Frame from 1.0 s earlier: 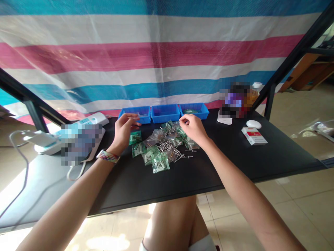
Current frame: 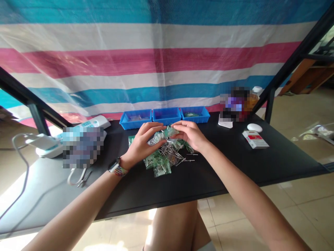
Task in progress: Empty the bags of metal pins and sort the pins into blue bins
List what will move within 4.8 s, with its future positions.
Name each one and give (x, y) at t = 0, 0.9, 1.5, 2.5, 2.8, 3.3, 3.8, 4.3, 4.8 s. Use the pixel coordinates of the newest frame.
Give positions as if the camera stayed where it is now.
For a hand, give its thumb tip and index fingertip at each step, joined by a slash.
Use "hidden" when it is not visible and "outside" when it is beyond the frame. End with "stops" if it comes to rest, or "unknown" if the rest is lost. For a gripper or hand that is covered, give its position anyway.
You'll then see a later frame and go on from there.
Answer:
small clear plastic bag: hidden hidden hidden (155, 138) (157, 134) (160, 136) (163, 136) (160, 131) (161, 138)
left hand: (165, 140)/(165, 130) (158, 132)/(157, 123) (162, 133)/(157, 138) (160, 138)/(163, 133) (164, 137)/(159, 120) (163, 136)/(164, 129) (159, 137)/(167, 130) (160, 133)/(158, 137) (163, 134)/(160, 146)
right hand: (174, 125)/(172, 126) (166, 128)/(166, 134) (165, 133)/(165, 129) (183, 123)/(178, 123) (169, 136)/(157, 132) (162, 139)/(161, 141) (162, 136)/(166, 136) (166, 132)/(165, 131) (165, 137)/(159, 136)

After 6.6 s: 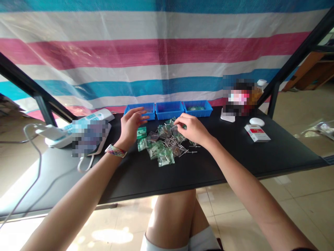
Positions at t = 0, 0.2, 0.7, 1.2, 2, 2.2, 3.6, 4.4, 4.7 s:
small clear plastic bag: (177, 127) (174, 124) (167, 124) (164, 126) (168, 125) (166, 127) (147, 110) stops
left hand: (142, 114)/(144, 109) (160, 126)/(163, 114) (165, 126)/(165, 127) (165, 124)/(163, 119) (164, 125)/(164, 125) (164, 123)/(162, 127) (146, 111)/(144, 112) (137, 112)/(140, 110) (143, 115)/(145, 113)
right hand: (179, 125)/(175, 128) (177, 120)/(174, 120) (172, 123)/(168, 121) (169, 127)/(165, 128) (174, 120)/(171, 117) (176, 124)/(166, 115) (172, 119)/(172, 126) (165, 140)/(163, 138) (165, 138)/(163, 138)

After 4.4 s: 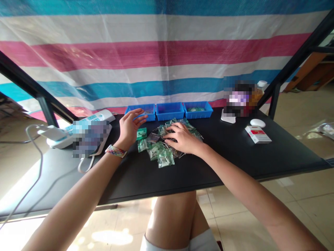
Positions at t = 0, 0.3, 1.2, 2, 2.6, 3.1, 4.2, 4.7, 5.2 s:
small clear plastic bag: (163, 131) (164, 130) (163, 130) (166, 125) (162, 118) (142, 112) hidden hidden hidden
small green plastic bag: hidden hidden hidden hidden hidden (163, 128) (164, 117) (163, 124) (167, 124)
left hand: (138, 113)/(141, 111) (144, 116)/(145, 115) (164, 125)/(164, 120) (164, 129)/(166, 118) (160, 121)/(160, 122) (135, 110)/(140, 109) (160, 128)/(166, 115) (159, 121)/(159, 112) (160, 126)/(162, 115)
right hand: (165, 141)/(163, 139) (165, 139)/(163, 139) (168, 133)/(161, 122) (169, 122)/(170, 126) (173, 118)/(171, 131) (167, 129)/(166, 135) (172, 126)/(168, 119) (173, 128)/(165, 115) (169, 122)/(169, 127)

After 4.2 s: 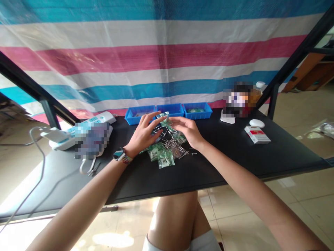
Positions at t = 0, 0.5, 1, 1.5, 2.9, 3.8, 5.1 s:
small green plastic bag: (164, 119) (163, 125) (168, 125) (165, 120) (193, 112) (194, 110) (194, 110)
small clear plastic bag: hidden hidden hidden hidden (162, 132) (165, 128) (164, 122)
left hand: (161, 129)/(166, 116) (160, 122)/(160, 113) (161, 127)/(163, 116) (163, 125)/(162, 126) (159, 132)/(163, 129) (166, 131)/(169, 124) (160, 124)/(163, 122)
right hand: (172, 127)/(168, 120) (174, 129)/(166, 116) (169, 123)/(169, 127) (175, 126)/(168, 116) (191, 114)/(187, 112) (168, 127)/(168, 120) (175, 121)/(172, 116)

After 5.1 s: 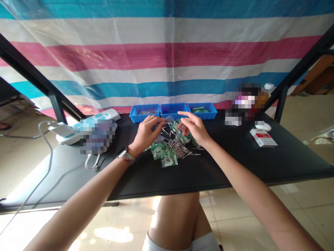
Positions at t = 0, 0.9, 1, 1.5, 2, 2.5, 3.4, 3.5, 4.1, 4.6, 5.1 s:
small clear plastic bag: (169, 121) (148, 112) stops
small green plastic bag: hidden (175, 127) (175, 127) (178, 126) (179, 126) (177, 125) (170, 124) (169, 126) (171, 128) (170, 125) (197, 110)
left hand: (164, 123)/(167, 121) (146, 112)/(140, 103) (146, 113)/(142, 103) (160, 121)/(162, 115) (162, 125)/(165, 121) (169, 130)/(174, 121) (165, 120)/(163, 124) (165, 120)/(164, 125) (167, 129)/(174, 122) (169, 126)/(168, 128) (159, 127)/(161, 114)
right hand: (180, 120)/(176, 115) (180, 127)/(176, 124) (180, 127)/(176, 124) (181, 125)/(178, 127) (187, 122)/(181, 123) (179, 119)/(180, 117) (176, 129)/(165, 118) (175, 127)/(166, 121) (173, 123)/(172, 113) (172, 124)/(173, 124) (195, 114)/(199, 111)

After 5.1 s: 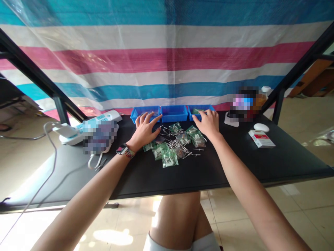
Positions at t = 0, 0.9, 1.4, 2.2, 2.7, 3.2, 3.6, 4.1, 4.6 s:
small green plastic bag: (192, 130) (192, 130) (192, 130) (188, 125) (176, 129) (170, 129) (172, 128) (169, 130) (207, 101)
left hand: (160, 128)/(161, 115) (158, 129)/(162, 117) (162, 130)/(168, 125) (164, 132)/(171, 129) (171, 132)/(174, 128) (167, 124)/(170, 120) (168, 129)/(173, 125) (170, 128)/(168, 136) (170, 129)/(169, 135)
right hand: (195, 115)/(198, 112) (195, 118)/(196, 113) (193, 121)/(189, 120) (192, 124)/(193, 123) (175, 125)/(174, 123) (175, 128)/(170, 128) (173, 126)/(173, 132) (175, 133)/(163, 125) (204, 105)/(204, 100)

